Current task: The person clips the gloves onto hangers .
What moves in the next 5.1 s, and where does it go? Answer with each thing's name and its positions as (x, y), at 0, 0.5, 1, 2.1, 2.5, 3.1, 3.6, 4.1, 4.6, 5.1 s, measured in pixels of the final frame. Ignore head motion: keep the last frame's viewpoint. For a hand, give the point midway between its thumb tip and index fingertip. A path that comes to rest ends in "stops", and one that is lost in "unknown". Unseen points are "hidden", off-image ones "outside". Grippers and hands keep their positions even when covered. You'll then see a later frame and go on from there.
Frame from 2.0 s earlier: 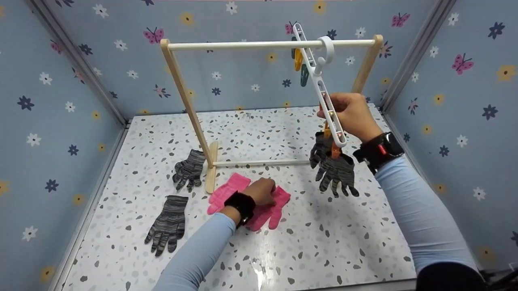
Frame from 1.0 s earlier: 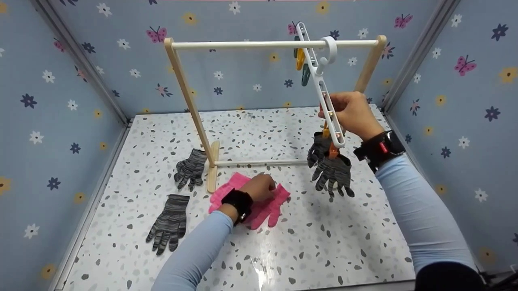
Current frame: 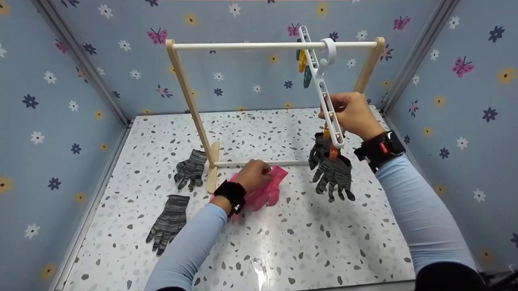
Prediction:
pink glove: (269, 188) (269, 176) (270, 166) (273, 159) (276, 158) (279, 154) (281, 152) (284, 151) (287, 149) (290, 147)
left hand: (262, 174) (263, 165) (263, 156) (264, 150) (266, 148) (270, 144) (272, 142) (275, 141) (278, 137) (281, 136)

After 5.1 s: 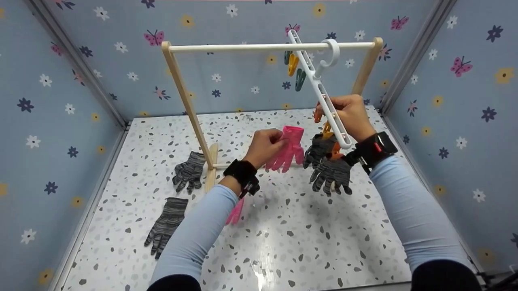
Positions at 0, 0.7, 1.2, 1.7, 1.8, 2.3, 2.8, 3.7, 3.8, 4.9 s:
pink glove: (289, 149) (293, 147) (296, 145) (298, 144) (299, 144) (300, 144) (303, 142) stops
left hand: (280, 138) (283, 138) (287, 136) (291, 133) (292, 133) (294, 132) (296, 131) (300, 129) stops

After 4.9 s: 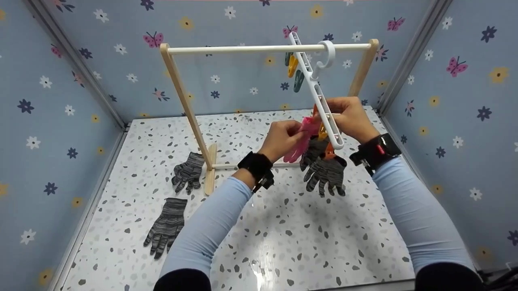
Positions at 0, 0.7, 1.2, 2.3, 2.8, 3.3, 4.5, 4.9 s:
left hand: (299, 129) (297, 130) (296, 130) (274, 121) (263, 109) (262, 97) (259, 69) (258, 65)
right hand: (308, 111) (318, 103) (319, 98) (308, 105) (308, 106) (312, 105) (327, 104) (326, 104)

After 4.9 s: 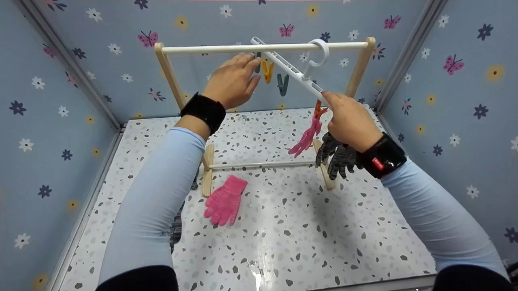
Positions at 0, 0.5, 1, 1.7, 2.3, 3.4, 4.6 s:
white clip hanger: (304, 81) (295, 83) (286, 85) (279, 87) (276, 88) stops
pink glove: (308, 136) (302, 139) (296, 140) (292, 138) (292, 136) (292, 129) (291, 124)
left hand: (254, 65) (252, 63) (246, 65) (235, 70) (223, 82) (219, 90) (221, 103)
right hand: (324, 103) (320, 103) (312, 103) (307, 99) (307, 94) (304, 83) (308, 76)

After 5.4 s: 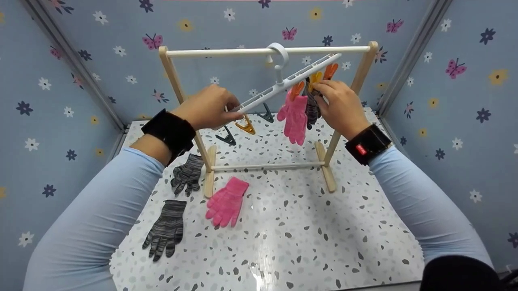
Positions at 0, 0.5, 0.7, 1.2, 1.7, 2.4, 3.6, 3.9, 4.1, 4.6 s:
pink glove: (295, 116) (296, 116) (295, 115) (293, 113) (297, 99) (297, 96) (277, 109) stops
left hand: (235, 115) (242, 117) (246, 118) (258, 117) (266, 114) (275, 112) (242, 124) (238, 138) (236, 145) (233, 154)
right hand: (308, 88) (299, 96) (293, 100) (280, 109) (272, 112) (273, 111) (275, 111) stops

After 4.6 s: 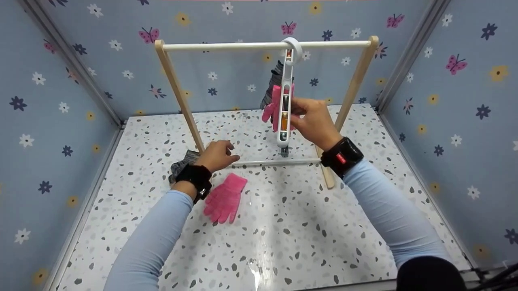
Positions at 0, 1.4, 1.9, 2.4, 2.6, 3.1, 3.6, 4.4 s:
pink glove: (226, 199) (226, 199) (226, 199) (229, 199) (229, 198) (230, 197) (232, 193) (238, 181)
left hand: (231, 150) (227, 181) (227, 180) (227, 180) (227, 181) (227, 181) (227, 173) (236, 163)

